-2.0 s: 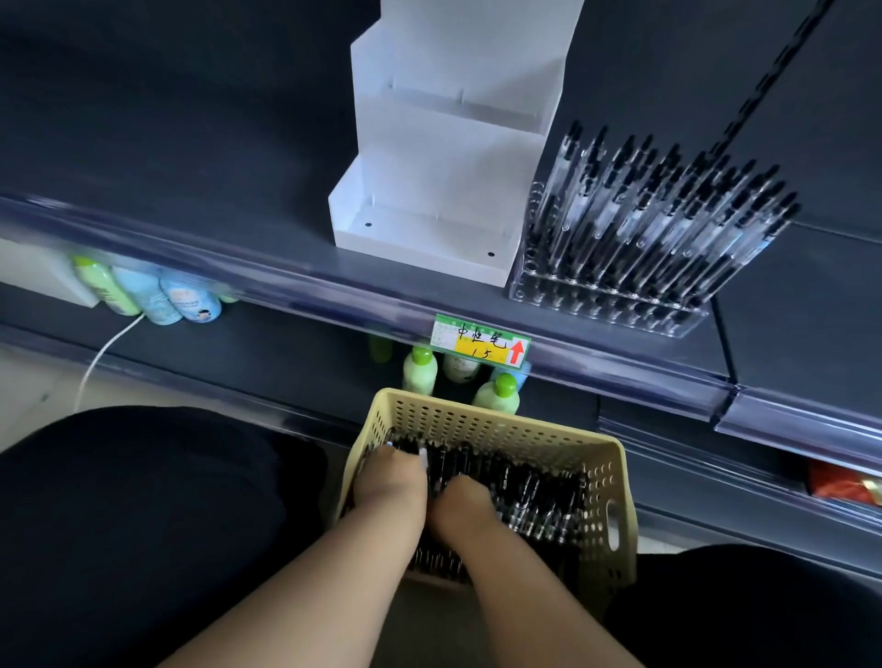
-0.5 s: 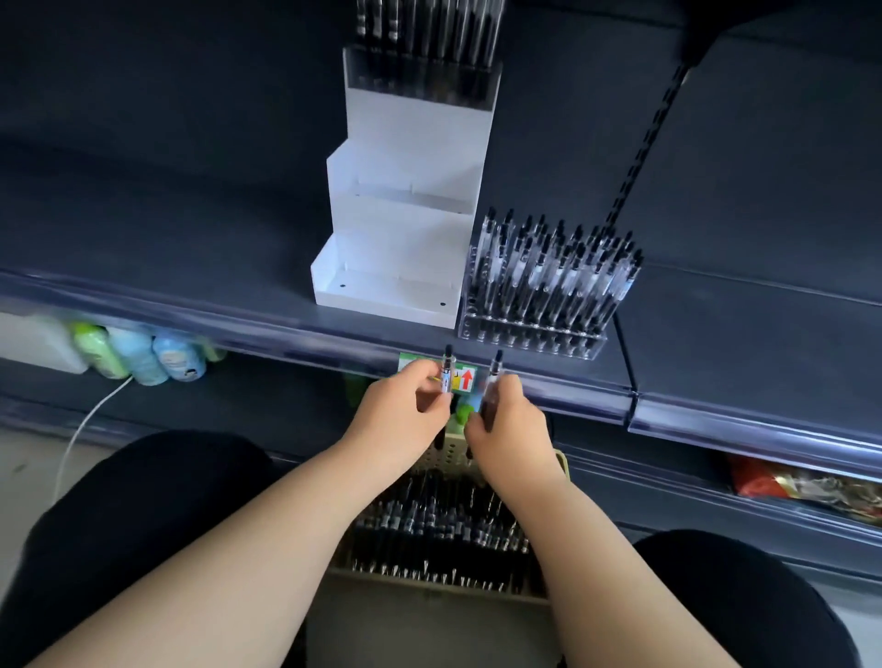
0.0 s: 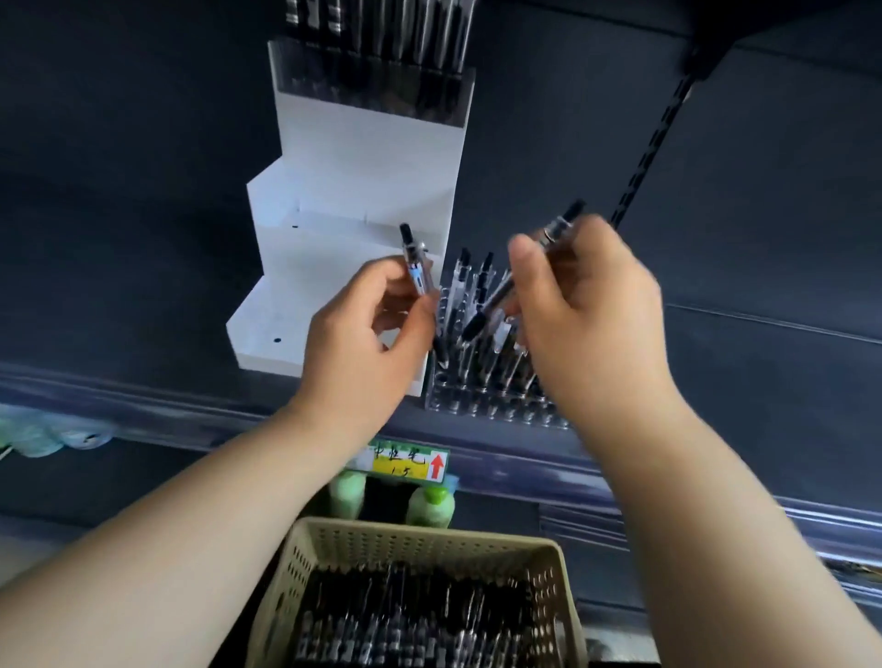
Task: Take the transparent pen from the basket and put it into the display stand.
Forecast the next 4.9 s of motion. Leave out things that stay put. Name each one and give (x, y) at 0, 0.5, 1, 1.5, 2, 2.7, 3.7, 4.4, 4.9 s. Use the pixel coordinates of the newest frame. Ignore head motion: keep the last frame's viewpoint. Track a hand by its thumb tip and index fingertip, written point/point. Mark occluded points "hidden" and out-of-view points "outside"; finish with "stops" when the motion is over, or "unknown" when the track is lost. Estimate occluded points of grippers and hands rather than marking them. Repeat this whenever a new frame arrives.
transparent pen: (423, 292) (444, 270) (422, 261) (399, 260) (409, 259) (460, 332) (455, 344) (455, 344) hidden
transparent pen: (521, 273) (498, 248) (500, 247) (461, 287) (449, 306) hidden hidden hidden hidden
clear display stand full of transparent pens: (499, 372) (499, 372) (499, 372) (499, 372) (499, 372) (499, 372) (499, 372) (543, 371) (570, 347)
left hand: (432, 295)/(431, 270) (457, 271)/(457, 245) (433, 265)/(434, 236) (408, 252)/(408, 226) (412, 254)/(414, 228) (465, 331)/(459, 313) (457, 386)/(420, 375) (476, 392)/(433, 392) (500, 371)/(451, 384)
right hand: (512, 231)/(532, 264) (498, 208)/(523, 200) (505, 207)/(530, 172) (453, 252)/(474, 230) (453, 261)/(458, 269) (495, 237)/(493, 270) (598, 410)/(613, 407) (572, 415)/(616, 416) (609, 383)/(674, 382)

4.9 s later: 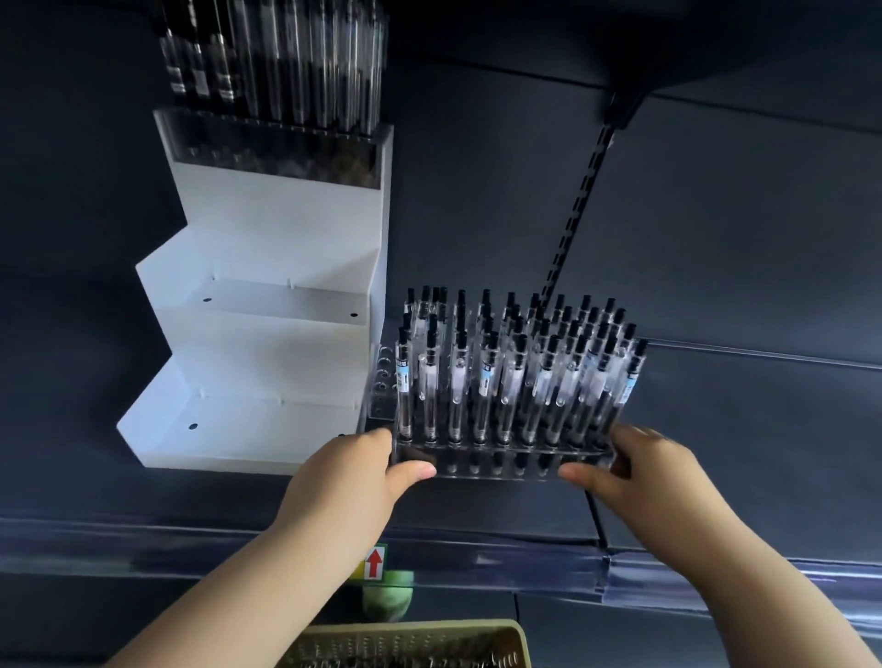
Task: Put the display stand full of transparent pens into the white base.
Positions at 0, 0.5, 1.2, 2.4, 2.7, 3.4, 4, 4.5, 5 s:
clear display stand full of transparent pens: (507, 420) (488, 365) (313, 284) (282, 250) (285, 257) (295, 254) (262, 246) stops
left hand: (435, 450)/(380, 472) (396, 398)/(338, 426) (208, 323)/(137, 357) (193, 279)/(184, 212) (197, 286)/(191, 252) (203, 286)/(204, 242) (192, 283)/(199, 238) (114, 219)/(109, 136) (101, 215)/(98, 133)
right hand: (552, 455)/(617, 455) (537, 415)/(608, 428) (369, 336)/(430, 344) (316, 294)/(327, 269) (322, 298)/(341, 280) (325, 299)/(359, 253) (203, 69)/(175, 67) (201, 87)/(189, 99) (193, 89)/(148, 88)

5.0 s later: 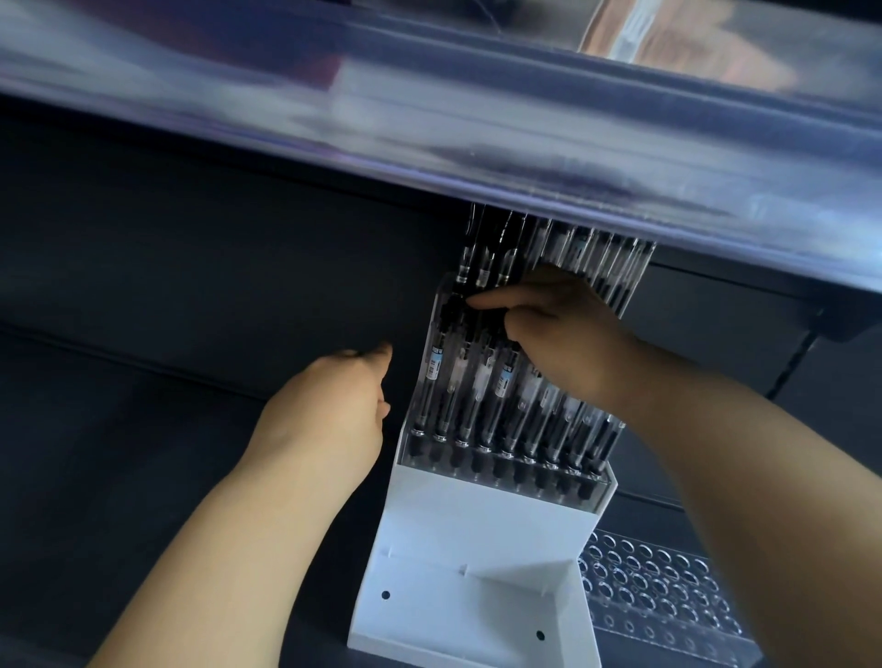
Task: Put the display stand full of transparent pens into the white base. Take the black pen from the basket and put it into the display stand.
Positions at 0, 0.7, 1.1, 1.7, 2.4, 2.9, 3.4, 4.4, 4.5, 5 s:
clear perforated display stand: (666, 596) (666, 596) (666, 596) (701, 623) outside outside stops
black pen: hidden hidden hidden hidden hidden hidden hidden outside outside (835, 637)
left hand: (376, 382)/(392, 313) (501, 598)/(498, 542) outside (671, 649)/(655, 569) outside outside outside outside outside outside/(829, 656)
right hand: (508, 298)/(459, 289) (631, 585)/(606, 519) outside outside/(709, 601) outside outside outside outside outside outside

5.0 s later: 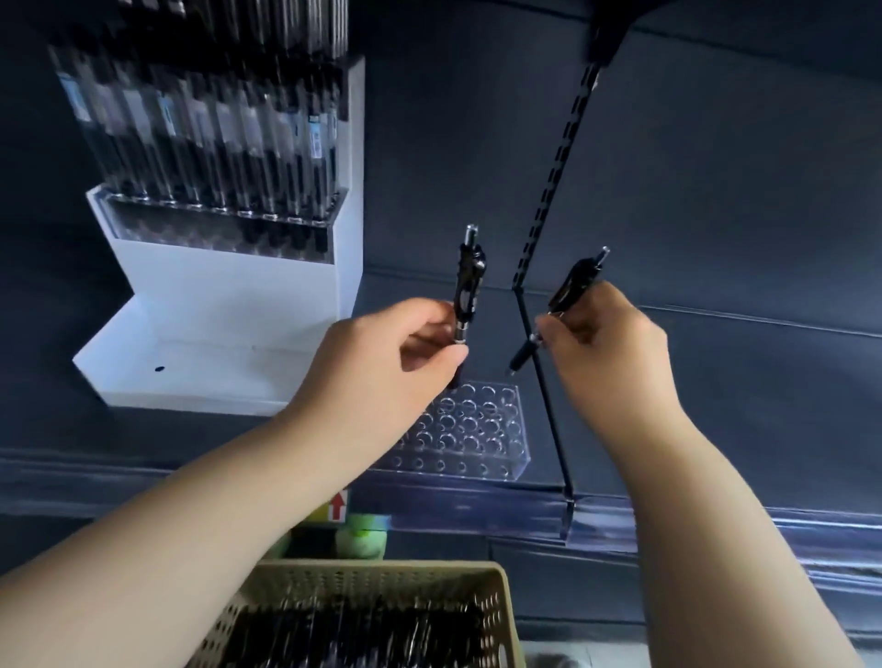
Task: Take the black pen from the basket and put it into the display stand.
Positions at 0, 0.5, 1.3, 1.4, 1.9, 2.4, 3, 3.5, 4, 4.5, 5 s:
black pen: (560, 309) (526, 353) stops
black pen: (464, 303) (423, 306) (527, 363) stops
black pen: hidden hidden hidden hidden hidden hidden hidden hidden (351, 628) (398, 601) (597, 327)
black pen: hidden hidden hidden hidden hidden hidden hidden hidden hidden (317, 627) (386, 302)
left hand: (464, 350)/(465, 321) (437, 357)/(440, 329) (524, 394)/(522, 382) (528, 392)/(522, 382) (484, 420)/(479, 390) (285, 663)/(298, 630) outside (311, 667)/(317, 650) outside (352, 654)/(334, 635) (417, 349)/(416, 314)
right hand: (547, 312)/(556, 311) (514, 354)/(524, 359) (567, 371)/(558, 342) (568, 372)/(561, 344) (545, 444)/(553, 449) outside/(399, 657) outside outside outside (371, 626)/(385, 632) (605, 300)/(612, 318)

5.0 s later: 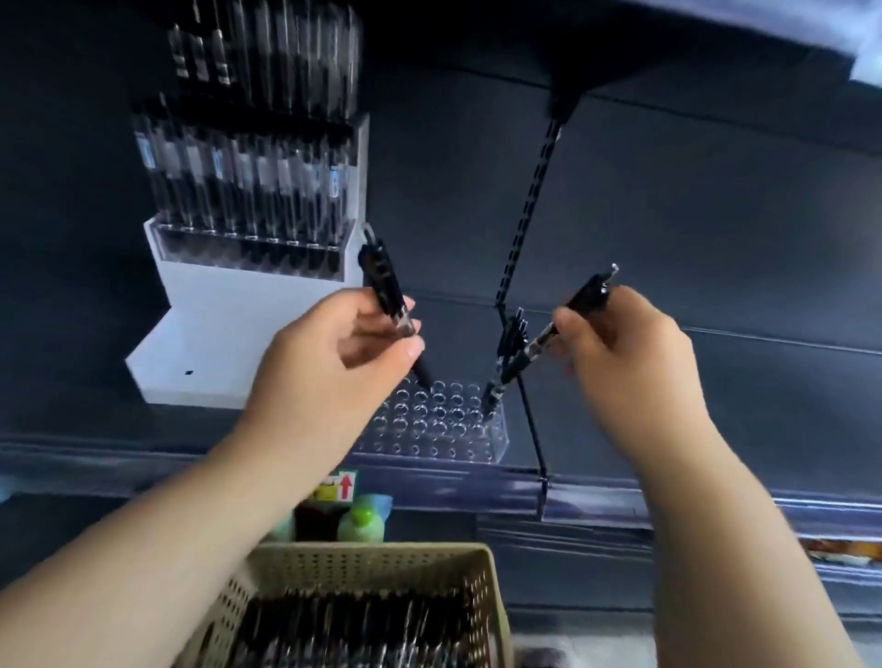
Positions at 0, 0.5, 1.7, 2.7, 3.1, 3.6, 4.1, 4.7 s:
black pen: (555, 328) (523, 356) (515, 376) stops
black pen: (397, 306) (374, 302) (515, 389) (513, 396) stops
left hand: (419, 340)/(419, 314) (367, 346)/(366, 342) (516, 422)/(512, 408) (377, 570)/(385, 525) outside/(310, 643) (299, 643)/(313, 635) (332, 628)/(321, 650) (287, 658)/(296, 642)
right hand: (558, 306)/(564, 320) (517, 339)/(527, 347) (543, 389)/(533, 378) (421, 585)/(429, 581) outside (359, 651)/(361, 660) (339, 646)/outside (345, 647)/(364, 642)

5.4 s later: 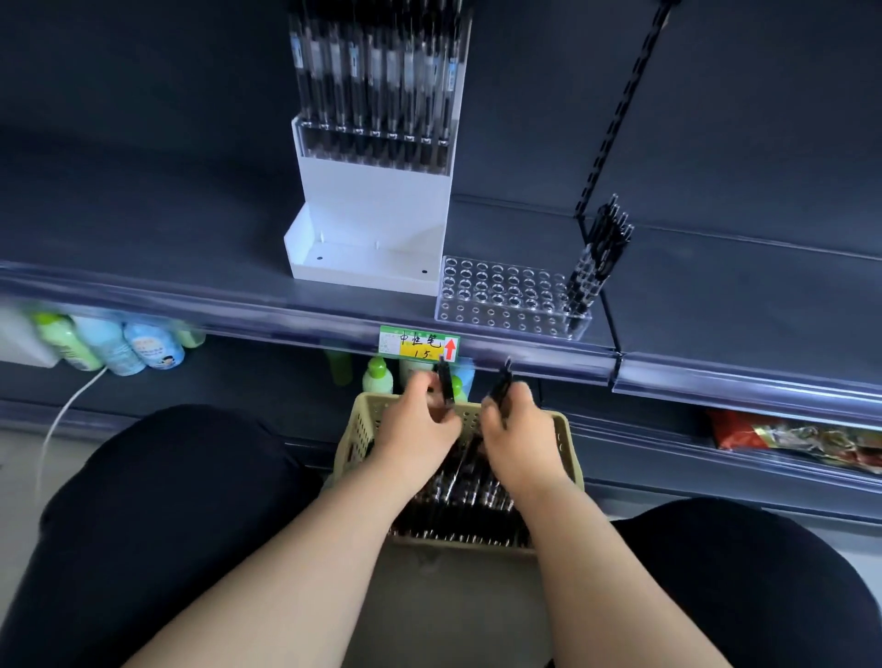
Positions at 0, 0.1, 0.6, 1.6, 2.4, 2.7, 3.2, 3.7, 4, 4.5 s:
black pen: (496, 397) (503, 377) (625, 215) (585, 217) (575, 243) (585, 232) (587, 235) (587, 235) hidden hidden
black pen: (446, 390) (455, 375) (501, 246) (508, 197) (512, 193) (581, 213) (574, 250) (573, 251) hidden hidden
left hand: (458, 408)/(443, 382) (466, 380)/(451, 363) (516, 256)/(507, 233) (524, 208)/(519, 193) (524, 212)/(525, 187) (579, 234)/(594, 197) (576, 259)/(578, 249) (568, 262)/(563, 253) (513, 295)/(521, 281) (425, 446)/(433, 431)
right hand: (487, 397)/(494, 402) (501, 366)/(507, 374) (653, 179)/(660, 186) (594, 171)/(601, 162) (585, 187)/(585, 191) (600, 176)/(594, 180) (622, 177)/(615, 185) (621, 187)/(615, 195) (564, 256)/(562, 262) (490, 468)/(485, 478)

